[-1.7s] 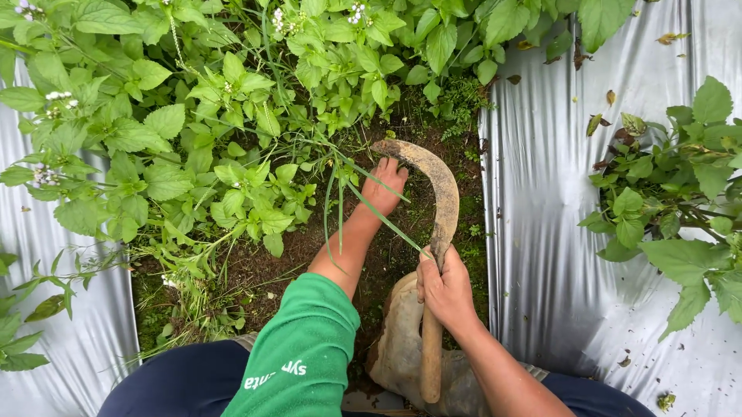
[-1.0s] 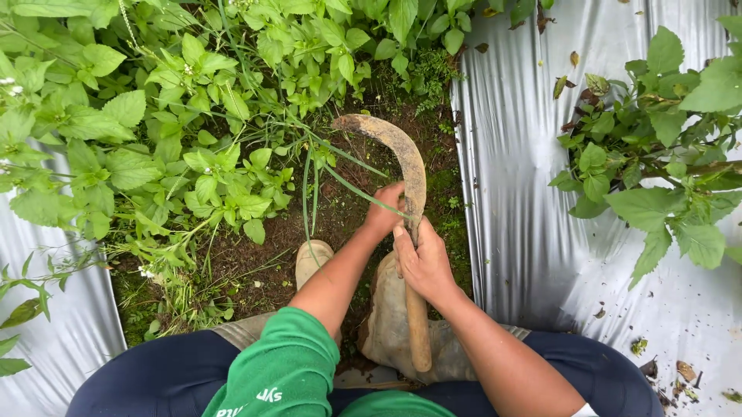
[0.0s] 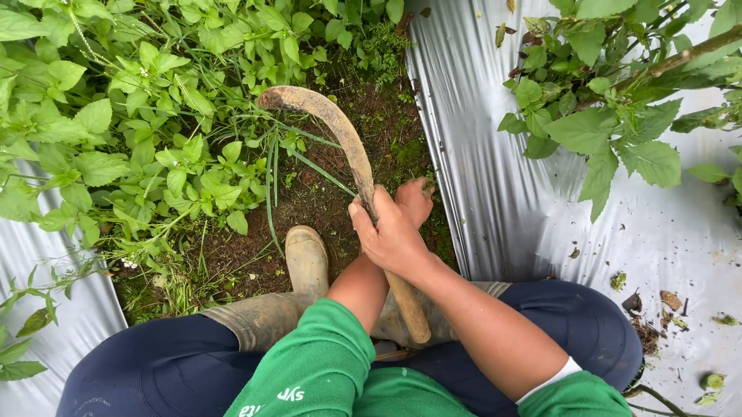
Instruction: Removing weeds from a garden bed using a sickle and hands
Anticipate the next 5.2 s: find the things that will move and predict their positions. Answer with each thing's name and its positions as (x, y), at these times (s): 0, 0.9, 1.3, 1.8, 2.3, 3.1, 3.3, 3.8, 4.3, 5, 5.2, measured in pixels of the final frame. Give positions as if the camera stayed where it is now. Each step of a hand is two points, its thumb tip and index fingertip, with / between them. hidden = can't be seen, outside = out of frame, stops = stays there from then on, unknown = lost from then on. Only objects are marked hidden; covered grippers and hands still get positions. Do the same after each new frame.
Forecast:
sickle with wooden handle: (366, 191) (369, 183) (390, 179) (416, 205) (411, 215) (421, 159) (406, 155) (357, 136) (360, 147) (360, 152) (354, 165)
bunch of grassy and leafy weeds: (275, 136) (275, 136) (275, 136) (275, 136) (275, 136) (275, 136) (275, 136) (263, 115) (246, 112) (257, 121) (264, 124)
small handful of weed sprigs: (428, 188) (398, 180) hidden hidden hidden hidden hidden hidden hidden hidden hidden
left hand: (433, 187)/(426, 181) (401, 179)/(402, 175) (310, 190)/(317, 191) (145, 338)/(149, 328) outside (335, 156)/(354, 143) (318, 123)/(320, 114) (312, 116)/(312, 123) (306, 124)/(303, 126) (305, 142)/(301, 148) (301, 143)/(298, 147)
right hand: (355, 207)/(361, 210) (360, 202)/(364, 206) (377, 197)/(373, 201) (399, 218)/(392, 225) (392, 229)/(388, 240) (406, 170)/(399, 192) (391, 164)/(384, 189) (350, 139)/(349, 152) (354, 154)/(352, 165) (351, 165)/(351, 174) (353, 174)/(351, 182)

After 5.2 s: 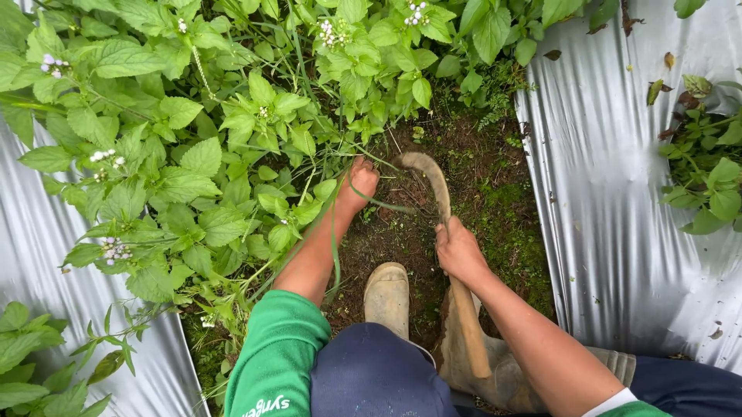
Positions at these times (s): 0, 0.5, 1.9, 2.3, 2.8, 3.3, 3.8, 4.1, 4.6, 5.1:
sickle with wooden handle: (444, 218) (452, 227) (451, 204) (464, 202) (458, 211) (459, 224) (423, 200) (412, 181) (409, 169) (412, 157)
bunch of grassy and leafy weeds: (345, 166) (339, 160) (354, 166) (366, 167) (329, 166) (330, 165) (325, 192) stops
left hand: (367, 177)/(362, 182) (371, 165)/(369, 169) (371, 177)/(369, 179) (393, 183)/(391, 178) (366, 174)/(361, 173) (371, 168)/(363, 159) (345, 174)/(336, 156) (340, 176)/(341, 171) (342, 176)/(344, 177) (342, 180)/(344, 178)
right hand: (444, 228)/(438, 234) (453, 233)/(447, 243) (449, 214)/(444, 221) (457, 212)/(455, 226) (451, 221)/(447, 234) (449, 234)/(445, 249) (421, 207)/(418, 218) (409, 192)/(408, 200) (417, 178)/(420, 186) (415, 172)/(415, 178)

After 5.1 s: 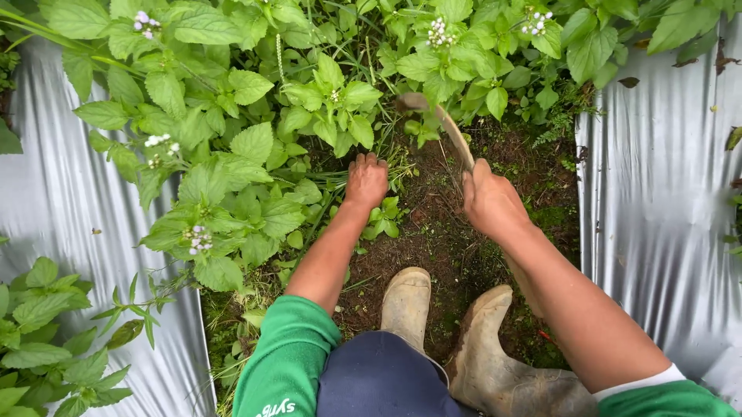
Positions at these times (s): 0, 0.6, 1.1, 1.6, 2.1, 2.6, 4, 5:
sickle with wooden handle: (467, 162) (466, 175) (477, 198) (469, 187) (462, 197) (460, 211) (459, 176) (451, 192)
bunch of grassy and leafy weeds: (371, 186) (368, 191) (373, 195) (361, 196) (360, 200) (356, 207) (362, 191) (368, 204)
left hand: (379, 173)/(381, 172) (381, 180)/(380, 180) (413, 169)/(390, 175) (383, 187)/(380, 187) (383, 189)/(379, 187) (381, 193)/(376, 190) (371, 167)/(370, 165) (367, 198)/(376, 186)
right hand: (469, 178)/(465, 184) (464, 188)/(461, 196) (473, 212)/(472, 220) (470, 203)/(466, 211) (467, 213)/(466, 218) (466, 228)/(465, 232) (451, 188)/(452, 199) (450, 208)/(451, 214)

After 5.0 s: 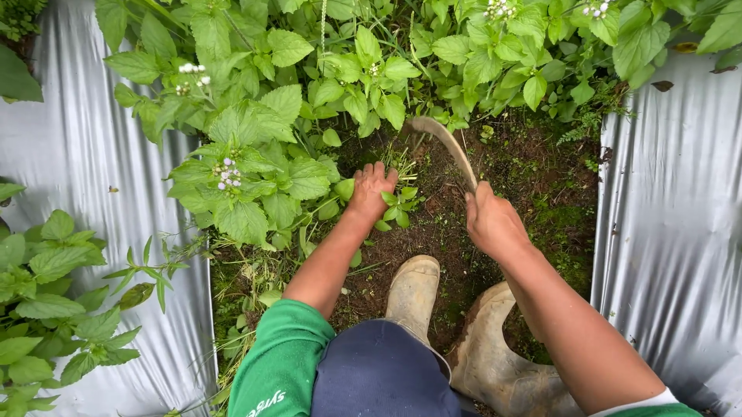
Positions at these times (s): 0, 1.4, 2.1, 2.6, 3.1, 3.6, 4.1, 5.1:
sickle with wooden handle: (472, 183) (461, 188) (502, 215) (507, 214) (488, 215) (485, 194) (448, 185) (468, 228)
bunch of grassy and leafy weeds: (380, 191) (379, 199) (380, 202) (348, 209) (346, 219) (358, 217) stops
left hand: (382, 184)/(391, 173) (385, 194)/(386, 199) (392, 189)/(381, 181) (401, 174)/(392, 169) (392, 214)/(389, 198) (403, 143)/(389, 153) (382, 158)/(383, 161) (375, 205)/(377, 210)
right hand: (470, 199)/(470, 205) (461, 203)/(458, 213) (491, 229)/(495, 238) (497, 225)/(501, 236) (481, 229)/(483, 239) (477, 202)/(478, 214) (461, 190)/(458, 199) (464, 242)/(466, 250)

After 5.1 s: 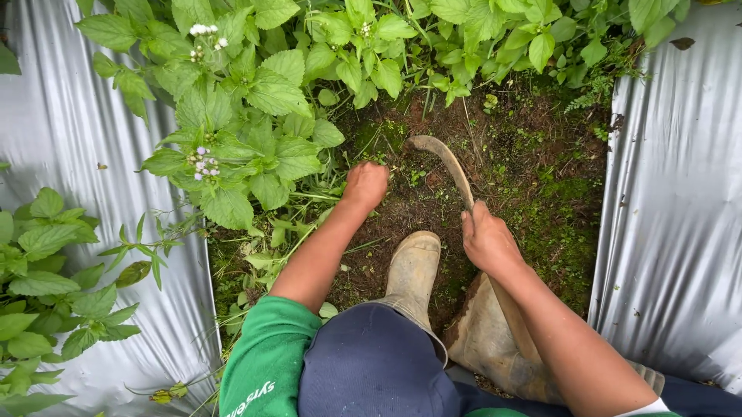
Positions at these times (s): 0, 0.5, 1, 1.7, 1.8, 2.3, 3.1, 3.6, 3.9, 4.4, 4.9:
sickle with wooden handle: (470, 203) (467, 204) (454, 215) (468, 209) (462, 207) (431, 203) (433, 198) (464, 218) (447, 224) (462, 218) (456, 229)
bunch of grassy and leafy weeds: (313, 214) (313, 214) (317, 218) (315, 220) (313, 217) (304, 216) (306, 216) (309, 228) (308, 229) (308, 233) (296, 242)
left hand: (374, 181)/(377, 186) (371, 181)/(378, 187) (381, 199)/(376, 197) (370, 201)/(372, 195) (370, 195)/(371, 190) (360, 180)/(361, 183) (361, 189)/(365, 192) (374, 213)/(363, 216) (365, 203)/(363, 197) (359, 206)/(364, 206) (356, 226)/(350, 233)
right hand: (465, 217)/(467, 226) (456, 219)/(460, 228) (457, 229)/(457, 232) (461, 224)/(464, 231) (459, 222)/(460, 231) (435, 212)/(431, 217) (444, 206)/(437, 215) (457, 232)/(464, 238) (444, 237)/(449, 243) (452, 232)/(454, 235) (450, 246)/(457, 248)

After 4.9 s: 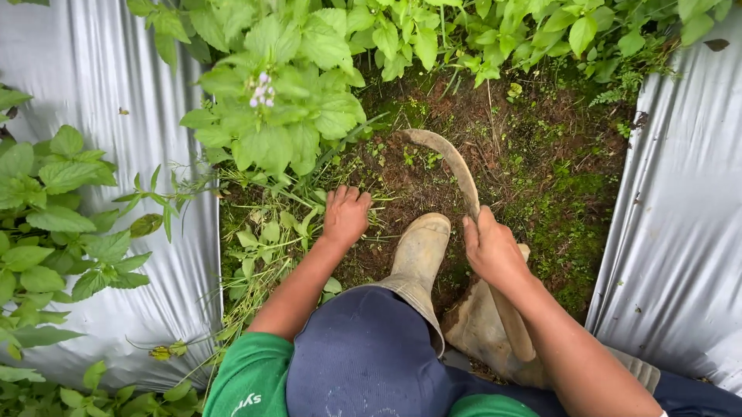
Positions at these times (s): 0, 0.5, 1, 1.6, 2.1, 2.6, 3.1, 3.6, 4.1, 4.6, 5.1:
sickle with wooden handle: (474, 211) (485, 247) (495, 248) (500, 262) (512, 291) (504, 329) (526, 334) (544, 360) (616, 376) outside (572, 242)
bunch of grassy and leafy weeds: (308, 214) (308, 221) (314, 207) (262, 264) (236, 361) (234, 394) (217, 386) (234, 359) outside hidden hidden
left hand: (369, 204)/(362, 210) (360, 237)/(374, 184) (362, 194)/(362, 195) (280, 275)/(295, 258) (277, 375)/(274, 364) outside/(268, 394) (276, 322)/(273, 301) (295, 324)/(290, 305) outside/(177, 376) (391, 177)/(387, 164) (402, 155)/(393, 142)
right hand: (467, 227)/(472, 230) (478, 258)/(484, 257) (488, 259)/(493, 264) (495, 275)/(497, 278) (496, 305)/(506, 315) (488, 345)/(488, 341) (510, 349)/(507, 346) (526, 370)/(510, 369) (577, 387)/(545, 376) outside/(643, 408) (537, 261)/(530, 253)

